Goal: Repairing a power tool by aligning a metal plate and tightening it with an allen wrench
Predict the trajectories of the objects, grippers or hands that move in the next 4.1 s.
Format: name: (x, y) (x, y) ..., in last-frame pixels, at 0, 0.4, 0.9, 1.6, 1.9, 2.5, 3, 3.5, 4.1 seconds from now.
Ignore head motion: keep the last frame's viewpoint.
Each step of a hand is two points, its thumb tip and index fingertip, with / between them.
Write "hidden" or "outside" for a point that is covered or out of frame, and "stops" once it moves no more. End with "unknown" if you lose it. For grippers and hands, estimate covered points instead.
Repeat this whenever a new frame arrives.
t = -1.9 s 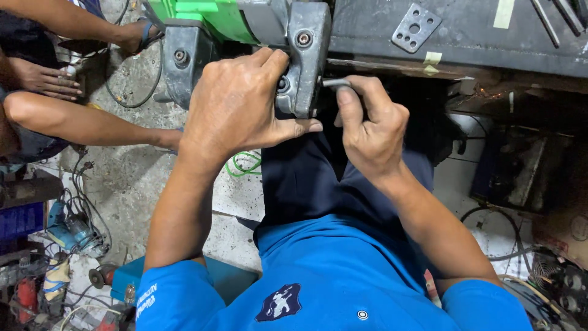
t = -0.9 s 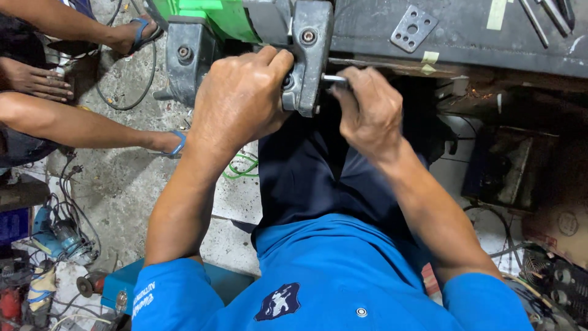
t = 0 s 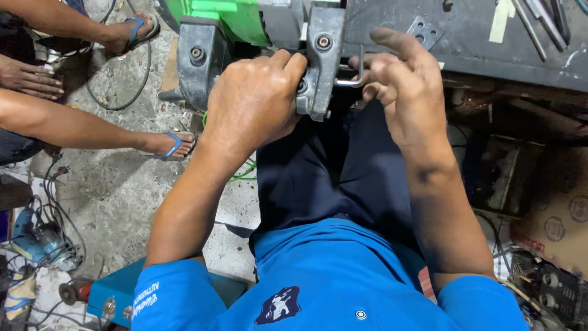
silver L-shaped allen wrench: (361, 72) (363, 67) (360, 105) (356, 84) (363, 62) (358, 110) (357, 86) (366, 70) (354, 114)
left hand: (289, 100)/(290, 79) (291, 106)/(292, 76) (291, 112)/(301, 62) (338, 111)/(337, 75) (340, 99)/(334, 75) (334, 121)/(342, 74) (331, 117)/(341, 70) (335, 114)/(339, 72) (339, 113)/(338, 73)
right hand: (371, 67)/(371, 33) (358, 36)/(374, 30) (337, 153)/(346, 142) (356, 86)/(353, 73) (368, 61)/(372, 39) (356, 145)/(348, 130) (365, 84)/(352, 69) (362, 73)/(376, 59) (372, 106)/(359, 99)

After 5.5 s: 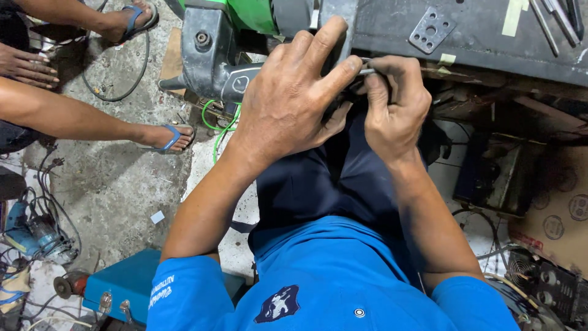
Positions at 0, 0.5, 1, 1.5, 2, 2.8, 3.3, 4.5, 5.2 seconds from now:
silver L-shaped allen wrench: (369, 72) (353, 111) (358, 136) (356, 127) (363, 91) (357, 128) (365, 84) (368, 80) (357, 129)
left hand: (347, 101)/(351, 59) (338, 109)/(350, 65) (339, 104)/(338, 91) (332, 97)/(334, 93) (339, 100)/(337, 95) (338, 101)/(335, 95) (339, 100)/(342, 92) (338, 100)/(338, 92) (345, 102)/(336, 95)
right hand: (373, 73)/(374, 68) (356, 109)/(357, 106) (352, 105)/(353, 112) (342, 146)/(347, 139) (373, 85)/(360, 67) (336, 170)/(341, 161) (369, 90)/(365, 68) (372, 93)/(365, 63) (359, 137)/(361, 121)

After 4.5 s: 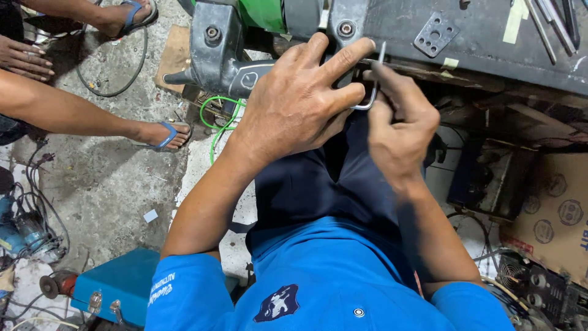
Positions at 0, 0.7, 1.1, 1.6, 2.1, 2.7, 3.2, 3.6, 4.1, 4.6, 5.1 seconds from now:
silver L-shaped allen wrench: (376, 83) (363, 131) (370, 93) (369, 108) (366, 120) (387, 88) (366, 124) (370, 103) (399, 92) (395, 128) (401, 126)
left hand: (347, 102)/(348, 93) (353, 104)/(345, 96) (349, 104)/(346, 95) (354, 105)/(348, 96) (350, 103)/(344, 96) (352, 101)/(348, 94) (349, 97)/(343, 95) (356, 110)/(351, 93) (357, 99)/(345, 99) (330, 96)/(371, 38) (332, 92)/(367, 34)
right hand: (380, 96)/(374, 67) (365, 139)/(367, 124) (375, 100)/(370, 89) (370, 110)/(374, 109) (359, 130)/(369, 108) (372, 106)/(400, 78) (361, 130)/(369, 122) (381, 95)/(365, 92) (392, 88)/(388, 85) (351, 104)/(350, 108) (347, 108)/(348, 100)

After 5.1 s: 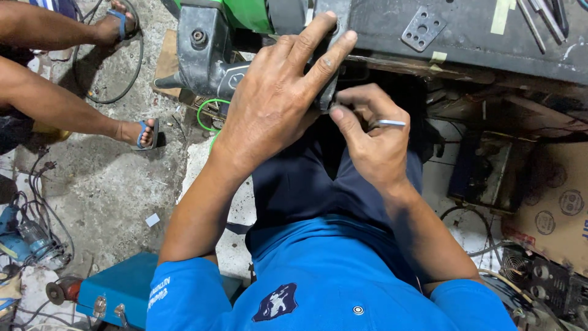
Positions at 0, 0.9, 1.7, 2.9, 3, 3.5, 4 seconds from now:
silver L-shaped allen wrench: (389, 123) (441, 67) (381, 90) (400, 88) stops
small dark bolt: (333, 104) (395, 32) (383, 5) hidden hidden hidden hidden
left hand: (320, 91)/(349, 33) (324, 116)/(344, 30) (296, 50)/(304, 4) stops
right hand: (335, 107)/(335, 99) (396, 36)/(401, 30) (344, 61)/(347, 86) (341, 75)/(346, 65) (340, 76)/(347, 63) stops

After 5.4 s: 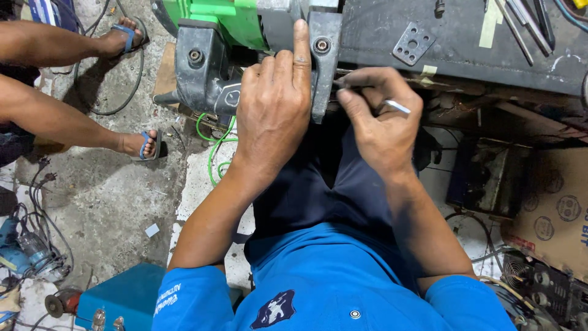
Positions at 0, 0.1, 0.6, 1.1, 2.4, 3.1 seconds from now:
silver L-shaped allen wrench: (395, 106) (415, 96) (416, 33) (413, 93) (411, 125) (356, 161)
metal plate with holes: (413, 44) (413, 44) (412, 44) (410, 43) (375, 88) (346, 97)
small dark bolt: (339, 84) (361, 71) (388, 30) (388, 16) hidden hidden
right hand: (344, 90)/(349, 80) (363, 77)/(369, 67) (393, 22)/(393, 12) (384, 69)/(415, 38) (388, 92)/(380, 92) (337, 120)/(344, 107)

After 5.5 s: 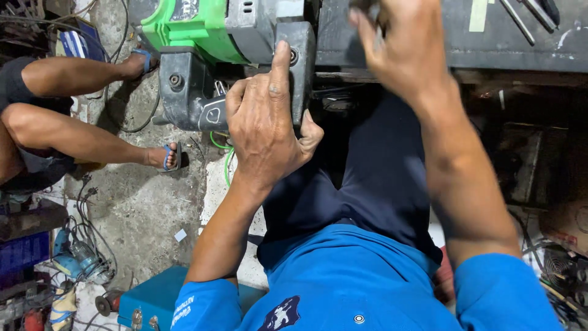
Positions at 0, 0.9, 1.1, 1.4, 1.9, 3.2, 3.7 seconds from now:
silver L-shaped allen wrench: hidden (352, 122) (350, 125) (340, 129) (341, 112) (342, 112) hidden
metal plate with holes: (308, 99) (302, 103) (303, 102) (302, 102) (303, 106) (297, 106) hidden
left hand: (312, 110)/(280, 50) (303, 107)/(277, 52) (302, 107)/(275, 51) (303, 108)/(278, 51) (301, 107)/(277, 52) (303, 108)/(286, 56) (316, 120)/(307, 91)

